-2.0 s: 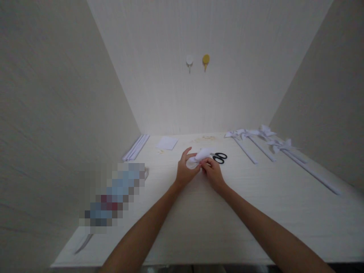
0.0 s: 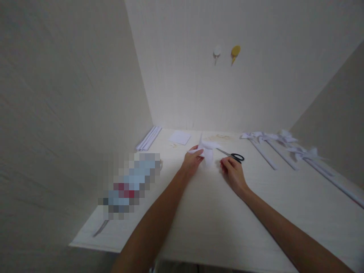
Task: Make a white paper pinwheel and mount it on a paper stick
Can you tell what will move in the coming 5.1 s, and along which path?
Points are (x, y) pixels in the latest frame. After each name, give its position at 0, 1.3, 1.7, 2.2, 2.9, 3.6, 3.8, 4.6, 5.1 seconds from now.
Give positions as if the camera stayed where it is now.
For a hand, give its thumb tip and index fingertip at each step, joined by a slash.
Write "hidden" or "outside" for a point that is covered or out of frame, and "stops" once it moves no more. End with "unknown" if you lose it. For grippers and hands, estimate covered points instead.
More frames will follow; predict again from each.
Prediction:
white paper pinwheel head: (206, 151) (195, 173) (196, 172) (202, 156) (200, 146) (200, 144) (203, 144) (209, 148) (211, 150)
white rolled paper stick: (154, 138) (156, 141) (163, 130) (219, 147) (238, 155) (228, 190) (229, 190) (217, 189) (217, 191)
left hand: (203, 150)/(202, 146) (186, 172)/(208, 165) (187, 171)/(204, 162) (200, 161)/(203, 153) (200, 148)/(193, 143) (201, 150)/(195, 142) (202, 151)/(198, 144) (207, 155)/(205, 147) (210, 156)/(207, 148)
right hand: (222, 159)/(221, 164) (156, 143)/(153, 145) (165, 133)/(162, 134) (237, 151)/(230, 147) (237, 175)/(232, 163) (219, 158)/(214, 158) (216, 159)/(212, 158) (215, 159)/(215, 158) (217, 157)/(217, 159)

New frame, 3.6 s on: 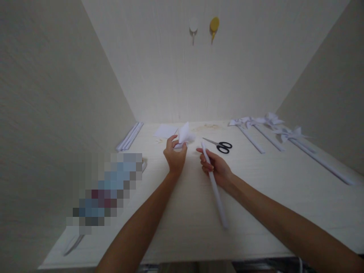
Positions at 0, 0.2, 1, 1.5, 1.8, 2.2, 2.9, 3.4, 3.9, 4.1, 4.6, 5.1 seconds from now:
white paper pinwheel head: (184, 136) (187, 136) (194, 140) (197, 142) (200, 144) (201, 145) (202, 145) (202, 146) (202, 146) (204, 145) (207, 145) (207, 142)
white rolled paper stick: (214, 183) (215, 181) (206, 181) (206, 183) (199, 177) (198, 176) (199, 176) (199, 176) (199, 177) (199, 176) (201, 176) (203, 175)
left hand: (185, 144)/(178, 136) (186, 144)/(181, 137) (192, 148)/(189, 140) (195, 149)/(192, 140) (201, 151)/(195, 140) (203, 153)/(198, 140) (203, 154)/(199, 142) (203, 154)/(198, 143) (204, 154)/(199, 144) (204, 154)/(199, 142) (204, 156)/(204, 140) (202, 153)/(200, 136)
right hand: (205, 150)/(199, 151) (201, 151)/(197, 150) (201, 151)/(200, 151) (203, 149)/(203, 151) (205, 148)/(206, 151) (207, 148)/(208, 151) (207, 148)/(209, 152) (207, 148)/(209, 153) (207, 148)/(209, 153) (207, 148)/(209, 152) (206, 149)/(209, 149) (207, 149)/(210, 147)

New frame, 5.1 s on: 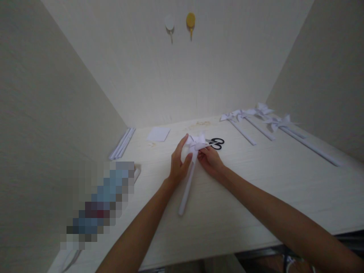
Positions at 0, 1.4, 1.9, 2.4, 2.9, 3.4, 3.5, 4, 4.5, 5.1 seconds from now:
white paper pinwheel head: (197, 143) (168, 126) (187, 129) (190, 132) (187, 132) (170, 130) (164, 130) (162, 128) (197, 110) (256, 117)
white rolled paper stick: (189, 178) (185, 151) (194, 162) (195, 166) (193, 166) (188, 155) (185, 152) (183, 147) (215, 131) (274, 137)
left hand: (192, 154)/(188, 138) (185, 146)/(184, 142) (195, 153)/(196, 152) (198, 159)/(197, 158) (196, 156)/(198, 153) (188, 148)/(187, 145) (185, 146)/(185, 143) (188, 148)/(187, 145) (190, 149)/(190, 146) (191, 150)/(190, 146)
right hand: (198, 149)/(201, 146) (188, 160)/(194, 158) (193, 152)/(200, 154) (192, 152)/(204, 154) (201, 142)/(208, 147) (193, 149)/(199, 156) (188, 157)/(197, 160) (190, 156)/(193, 156) (224, 142)/(225, 143) (284, 146)/(285, 149)

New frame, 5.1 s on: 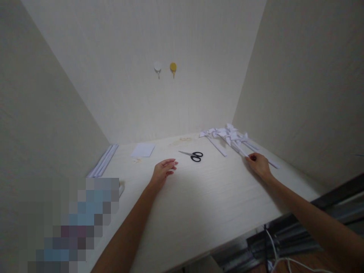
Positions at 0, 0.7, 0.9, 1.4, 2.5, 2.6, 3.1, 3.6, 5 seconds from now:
white paper pinwheel head: (226, 135) (228, 137) (228, 138) (228, 138) (230, 142) stops
white rolled paper stick: (239, 150) (241, 152) (241, 152) (241, 152) (244, 157) stops
white square paper sheet: (143, 150) (143, 150) (143, 150) (143, 150) (143, 150) (143, 150) (143, 150) (143, 150) (152, 132)
left hand: (176, 164)/(175, 161) (176, 164)/(176, 161) (176, 164)/(176, 161) (176, 164)/(176, 161) (174, 167)/(175, 165) (174, 168)/(175, 165) (175, 169)/(175, 165) (160, 155)/(161, 155) (151, 132)/(149, 136)
right hand: (246, 157)/(247, 159) (247, 157)/(248, 158) (247, 156)/(248, 158) (247, 155)/(248, 157) (202, 169)/(203, 171) (192, 173)/(193, 175) (194, 177)/(197, 181) (194, 178)/(197, 183) (191, 184)/(193, 189)

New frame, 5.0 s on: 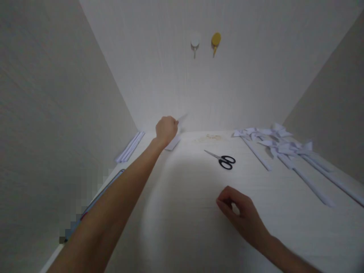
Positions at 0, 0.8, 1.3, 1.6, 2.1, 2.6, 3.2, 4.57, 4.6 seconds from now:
white square paper sheet: (178, 123) (209, 205) (213, 212) (213, 220) (221, 225) (221, 227) (220, 228) (207, 202) (207, 201)
left hand: (177, 123)/(174, 127) (198, 194)/(201, 201) (197, 225)/(209, 204) (202, 246)/(215, 222) (202, 245)/(216, 243) (203, 248)/(205, 248) (202, 248)/(207, 246) (192, 219)/(194, 221) (191, 219)/(194, 221)
right hand: (219, 201)/(222, 209) (232, 234)/(215, 224) (235, 237)/(217, 232) (229, 232)/(223, 235) (222, 216)/(221, 208) (222, 215)/(222, 204) (223, 212)/(222, 205) (215, 218)/(206, 194) (215, 218)/(206, 194)

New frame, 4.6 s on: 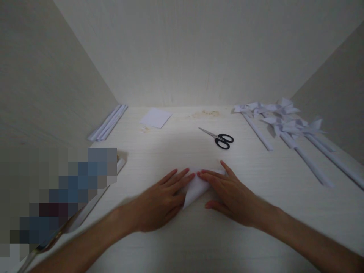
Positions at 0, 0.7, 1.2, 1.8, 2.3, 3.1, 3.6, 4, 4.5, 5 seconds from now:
white square paper sheet: (198, 186) (198, 189) (197, 187) (196, 187) (196, 164) (200, 156) (199, 153) (188, 151) stops
left hand: (179, 205)/(182, 205) (187, 214)/(203, 195) (194, 234)/(207, 196) (184, 257)/(197, 213) (190, 205)/(194, 179) (197, 195)/(200, 169) (191, 181)/(189, 160) (194, 180)/(195, 159) (181, 168)/(187, 156) (172, 161)/(176, 151)
right hand: (206, 202)/(197, 177) (210, 209)/(198, 183) (213, 223)/(200, 182) unknown

